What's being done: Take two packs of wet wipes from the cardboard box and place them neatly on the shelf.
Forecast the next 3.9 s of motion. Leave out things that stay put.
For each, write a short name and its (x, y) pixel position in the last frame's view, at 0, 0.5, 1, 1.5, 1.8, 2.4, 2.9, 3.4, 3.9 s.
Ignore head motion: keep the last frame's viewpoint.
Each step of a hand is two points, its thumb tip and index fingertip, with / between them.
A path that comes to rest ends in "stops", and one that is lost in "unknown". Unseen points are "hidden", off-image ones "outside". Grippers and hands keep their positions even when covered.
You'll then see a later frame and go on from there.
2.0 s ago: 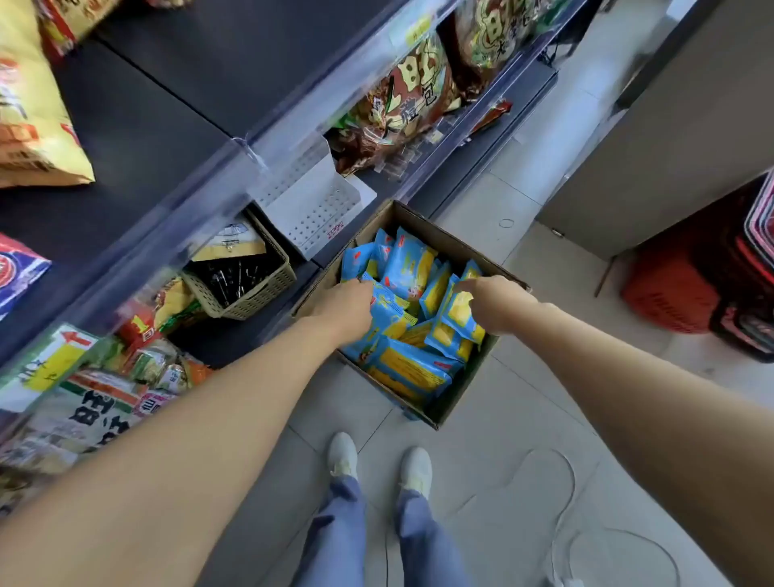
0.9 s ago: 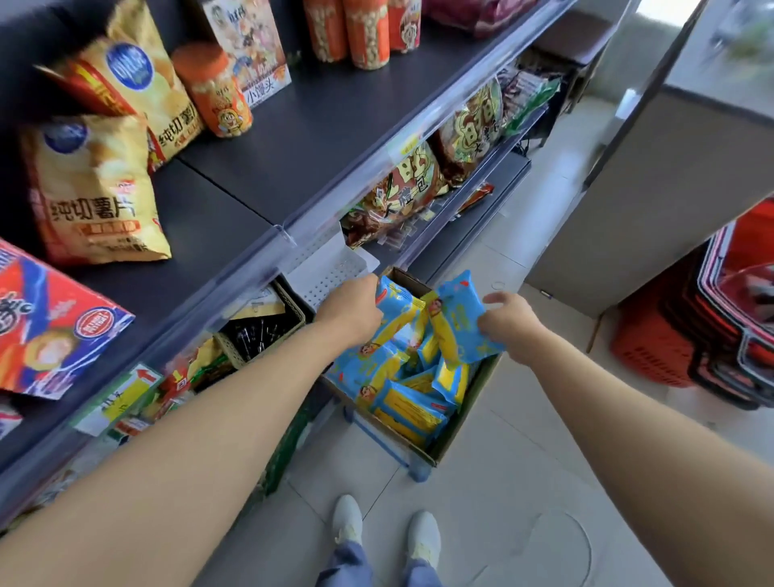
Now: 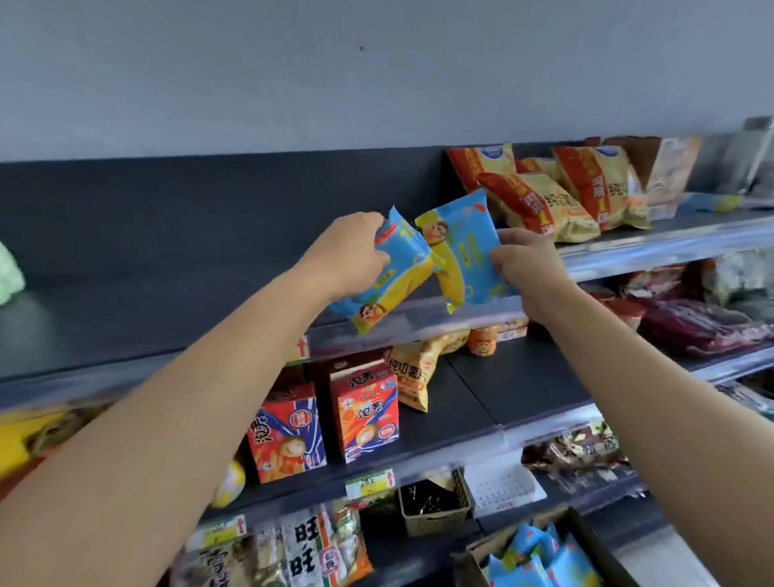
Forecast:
blue and yellow wet wipes pack: (389, 276) (127, 228) (123, 251) (129, 258) (129, 259) (126, 256) (106, 254) stops
blue and yellow wet wipes pack: (463, 249) (231, 213) (210, 236) (208, 249) (209, 249) (202, 249) (200, 250) (211, 258) (211, 258)
left hand: (379, 249)/(373, 246) (101, 219)/(116, 204) (110, 236)/(124, 225) (121, 242)/(128, 235) (121, 240)/(126, 235) (106, 238)/(111, 217) (112, 234)/(127, 228) (186, 252)/(196, 248) (353, 280)/(360, 275)
right hand: (493, 259)/(480, 237) (255, 214)/(242, 191) (226, 221)/(209, 213) (221, 226)/(201, 226) (224, 224)/(202, 224) (213, 233)/(204, 217) (208, 232)/(198, 219) (217, 220)/(215, 215) (383, 263)/(383, 255)

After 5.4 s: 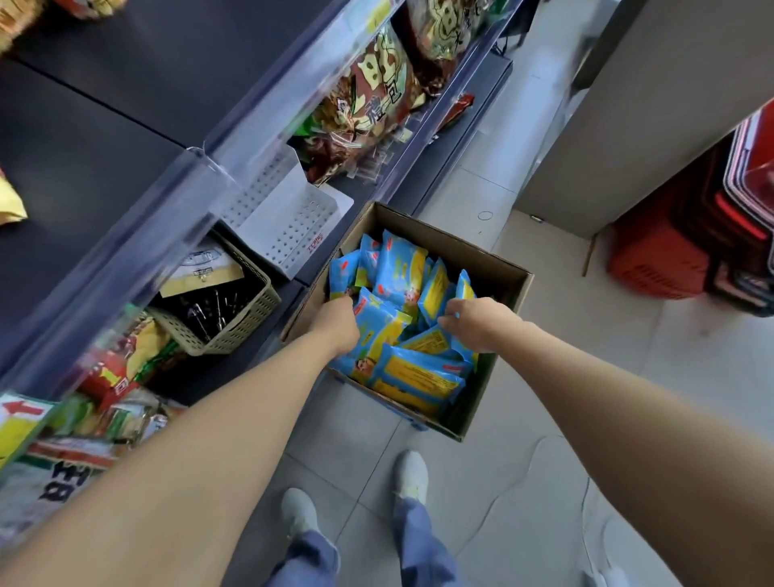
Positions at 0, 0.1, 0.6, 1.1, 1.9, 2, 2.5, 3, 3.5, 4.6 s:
blue and yellow wet wipes pack: (375, 329) (381, 330) (352, 198) hidden hidden hidden hidden hidden hidden hidden
blue and yellow wet wipes pack: (463, 303) (470, 304) (474, 180) hidden hidden hidden hidden hidden hidden hidden
left hand: (353, 329)/(352, 320) (358, 328)/(358, 327) (316, 186)/(313, 181) unknown
right hand: (450, 319)/(451, 316) (454, 322)/(461, 317) (516, 183)/(471, 129) unknown

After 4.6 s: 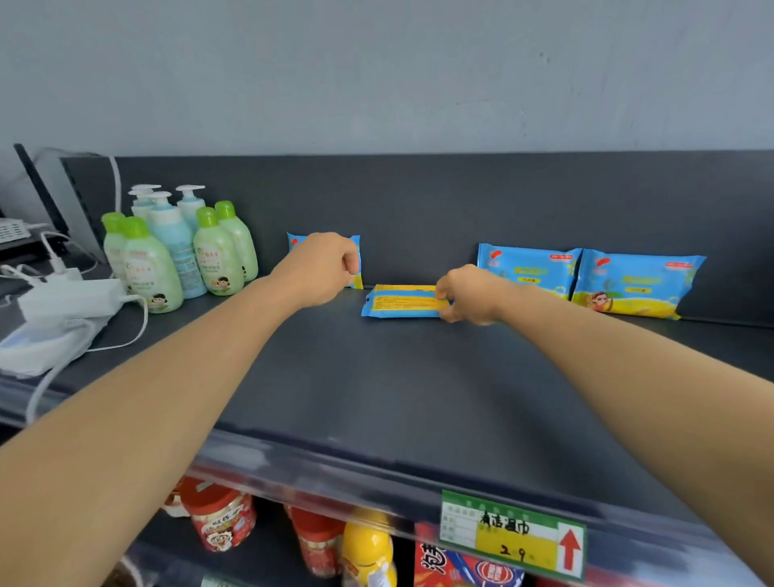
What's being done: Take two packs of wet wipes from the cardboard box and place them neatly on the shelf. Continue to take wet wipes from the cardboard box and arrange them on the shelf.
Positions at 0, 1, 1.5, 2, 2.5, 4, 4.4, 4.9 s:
blue and yellow wet wipes pack: (406, 301) (406, 268) (404, 271) (421, 268) (420, 269) hidden hidden hidden
left hand: (343, 269)/(352, 272) (325, 266)/(333, 272) (344, 267)/(350, 271) (333, 274)/(338, 280) (348, 273)/(353, 277) unknown
right hand: (440, 315)/(443, 305) (439, 253)/(437, 245) (430, 249)/(423, 237) (446, 243)/(438, 239) (443, 246)/(435, 239) unknown

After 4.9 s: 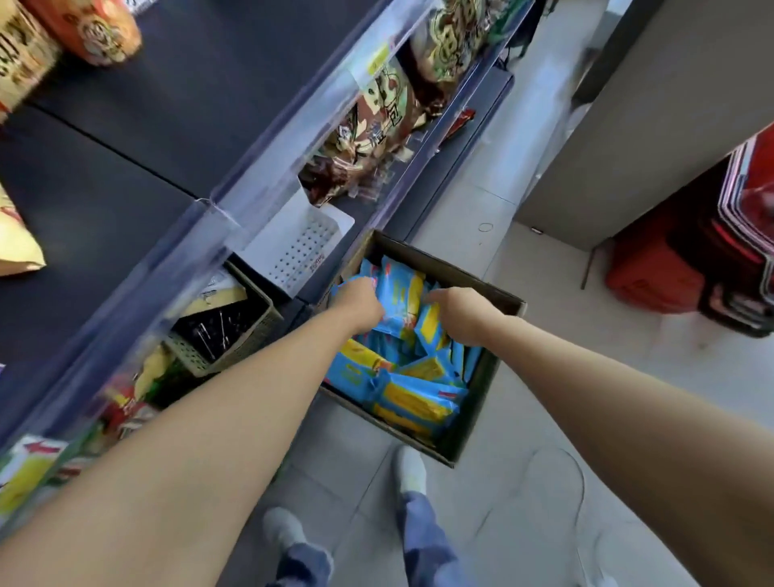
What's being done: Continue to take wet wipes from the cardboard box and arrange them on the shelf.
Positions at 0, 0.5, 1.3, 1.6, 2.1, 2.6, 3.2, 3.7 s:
blue and yellow wet wipes pack: (432, 324) (442, 330) (342, 242) hidden hidden hidden hidden hidden
right hand: (455, 313)/(426, 299) (447, 326)/(430, 312) (401, 203)/(347, 148) unknown

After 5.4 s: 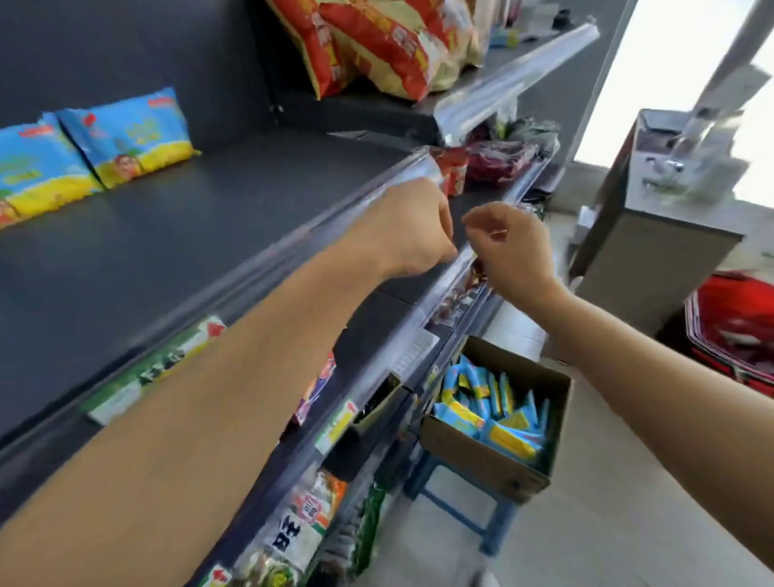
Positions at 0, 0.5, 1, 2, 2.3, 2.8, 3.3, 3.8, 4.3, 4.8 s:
blue and yellow wet wipes pack: hidden hidden (496, 371) (500, 344) (519, 278) (530, 132) (148, 76) outside (15, 175) (23, 175)
blue and yellow wet wipes pack: hidden hidden (504, 443) (492, 405) (510, 332) (500, 215) (202, 121) (173, 169) (173, 169) (159, 172)
left hand: (456, 248)/(452, 242) (540, 354)/(532, 353) (495, 398)/(497, 399) (488, 347)/(484, 343) (499, 287)/(497, 284) (473, 122)/(466, 125) (61, 103)/(38, 84) outside outside (16, 199)/outside
right hand: (475, 229)/(458, 221) (569, 361)/(556, 358) (535, 409)/(531, 405) (532, 364)/(533, 380) (553, 327)/(547, 321) (591, 148)/(588, 135) outside (72, 90)/(57, 97) (108, 120)/(83, 111) (146, 125)/(136, 66)

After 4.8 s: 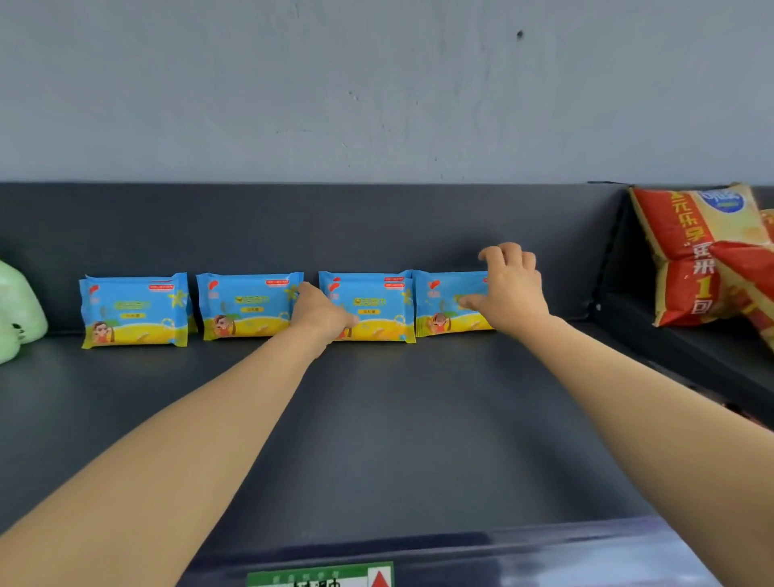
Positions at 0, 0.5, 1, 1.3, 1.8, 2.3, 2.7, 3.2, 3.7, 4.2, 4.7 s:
blue and yellow wet wipes pack: (368, 307) (366, 304) (367, 304) (368, 306) (351, 318) hidden hidden hidden hidden hidden hidden
blue and yellow wet wipes pack: (457, 303) (450, 302) (453, 298) (452, 297) (460, 282) (460, 282) hidden hidden hidden hidden hidden
left hand: (355, 318)/(315, 295) (350, 312)/(319, 295) (348, 315)/(311, 294) (336, 311)/(316, 287) (494, 362)/(489, 355) outside outside outside outside outside outside
right hand: (462, 297)/(484, 254) (468, 298)/(495, 290) (472, 290)/(504, 279) (473, 276)/(487, 254) (497, 324)/(495, 315) outside outside outside outside outside outside

